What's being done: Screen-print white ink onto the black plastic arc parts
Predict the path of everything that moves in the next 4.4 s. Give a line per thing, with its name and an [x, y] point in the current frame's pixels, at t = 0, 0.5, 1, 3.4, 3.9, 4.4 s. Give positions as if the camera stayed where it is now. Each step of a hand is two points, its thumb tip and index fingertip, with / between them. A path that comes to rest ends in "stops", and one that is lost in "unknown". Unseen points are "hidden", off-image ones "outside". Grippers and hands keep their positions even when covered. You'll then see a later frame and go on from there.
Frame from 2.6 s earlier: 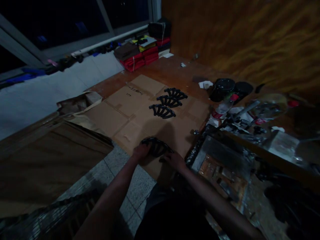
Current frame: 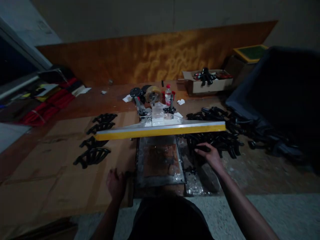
aluminium screen printing frame: [160, 127] [166, 123] [168, 155] [160, 127] [160, 127] [163, 156]
black plastic arc part: [202, 149] [157, 157] hidden [115, 169] [112, 175] [112, 175]
right hand: [194, 150]/[196, 147] [165, 159]/[157, 157] [190, 142]/[187, 140] [193, 136]/[191, 135] [170, 156]/[163, 152] [185, 138]/[184, 135]

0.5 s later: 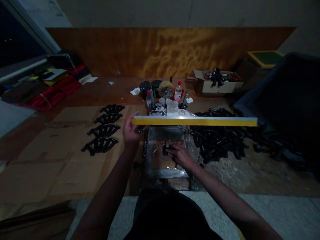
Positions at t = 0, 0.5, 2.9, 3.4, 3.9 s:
aluminium screen printing frame: [182, 119] [178, 150] [184, 120] [184, 120] [176, 150]
black plastic arc part: [169, 151] hidden [124, 159] [128, 163] [128, 163]
left hand: [139, 119]/[140, 117] [149, 147]/[152, 145] [127, 163]/[129, 166] [135, 134]/[139, 138] [149, 148]/[151, 145]
right hand: [174, 154]/[166, 151] [199, 140]/[196, 138] [201, 135]/[199, 134] [179, 151]/[172, 148] [195, 135]/[193, 133]

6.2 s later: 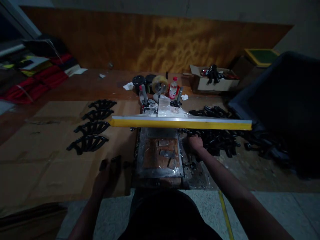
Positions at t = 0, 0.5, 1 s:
aluminium screen printing frame: [175, 120] [175, 120] [170, 149]
right hand: [189, 140]/[188, 142] [171, 147]/[167, 143] [190, 133]/[189, 131]

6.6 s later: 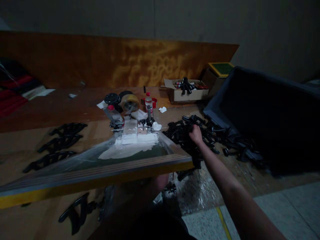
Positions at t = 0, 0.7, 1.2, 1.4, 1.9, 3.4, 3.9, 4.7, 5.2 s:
aluminium screen printing frame: [120, 159] [139, 143] [145, 175] [143, 174] [142, 175] [111, 160] [111, 160] [137, 178] [139, 176]
small ink squeegee: [130, 128] [130, 128] [130, 128] [133, 152] [133, 182] [134, 124] [134, 124] [138, 153] [131, 178]
black plastic arc part: hidden [141, 173] hidden hidden hidden hidden hidden [49, 230] [49, 230]
black plastic arc part: hidden hidden hidden hidden hidden [181, 151] [152, 165] hidden hidden
left hand: [169, 173]/[170, 169] [78, 159]/[86, 160] [99, 184]/[109, 177] [114, 185]/[114, 174] [115, 185]/[117, 175] unknown
right hand: [192, 133]/[192, 128] [144, 175]/[138, 174] [165, 149]/[165, 151] [144, 151]/[144, 139] [141, 183]/[138, 185] [182, 153]/[177, 150] [158, 166]/[153, 163] [134, 157]/[134, 152] [137, 180]/[134, 181]

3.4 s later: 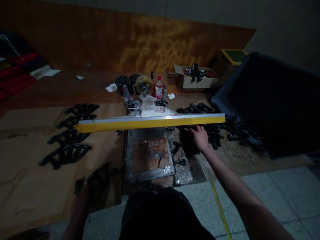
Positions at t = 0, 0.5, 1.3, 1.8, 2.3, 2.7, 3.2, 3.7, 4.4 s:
aluminium screen printing frame: [150, 119] [150, 119] [154, 150] [155, 149] [156, 148] [167, 117] [160, 113] [160, 113] [159, 147]
small ink squeegee: [149, 105] [149, 105] [152, 131] [149, 149] [149, 125] [146, 103] stops
black plastic arc part: [190, 133] [164, 143] hidden hidden hidden [153, 148] [151, 154] [78, 190] [70, 197]
right hand: [191, 134]/[187, 131] [170, 143]/[165, 141] [150, 134]/[149, 129] [154, 152]/[151, 153] [154, 119]/[153, 109] [169, 136]/[170, 136] [156, 159]/[154, 160] [182, 144]/[181, 140] [176, 131]/[173, 132]

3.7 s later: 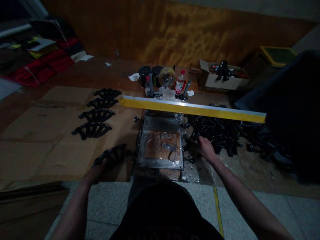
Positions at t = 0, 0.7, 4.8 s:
aluminium screen printing frame: [182, 107] [174, 140] [168, 141]
small ink squeegee: [169, 95] [169, 95] [164, 146]
black plastic arc part: [195, 138] hidden [94, 167]
left hand: [107, 157]/[107, 164] [139, 132]/[146, 133] [148, 147]/[146, 142]
right hand: [195, 143]/[194, 139] [192, 128]/[189, 130] [172, 147]/[166, 148]

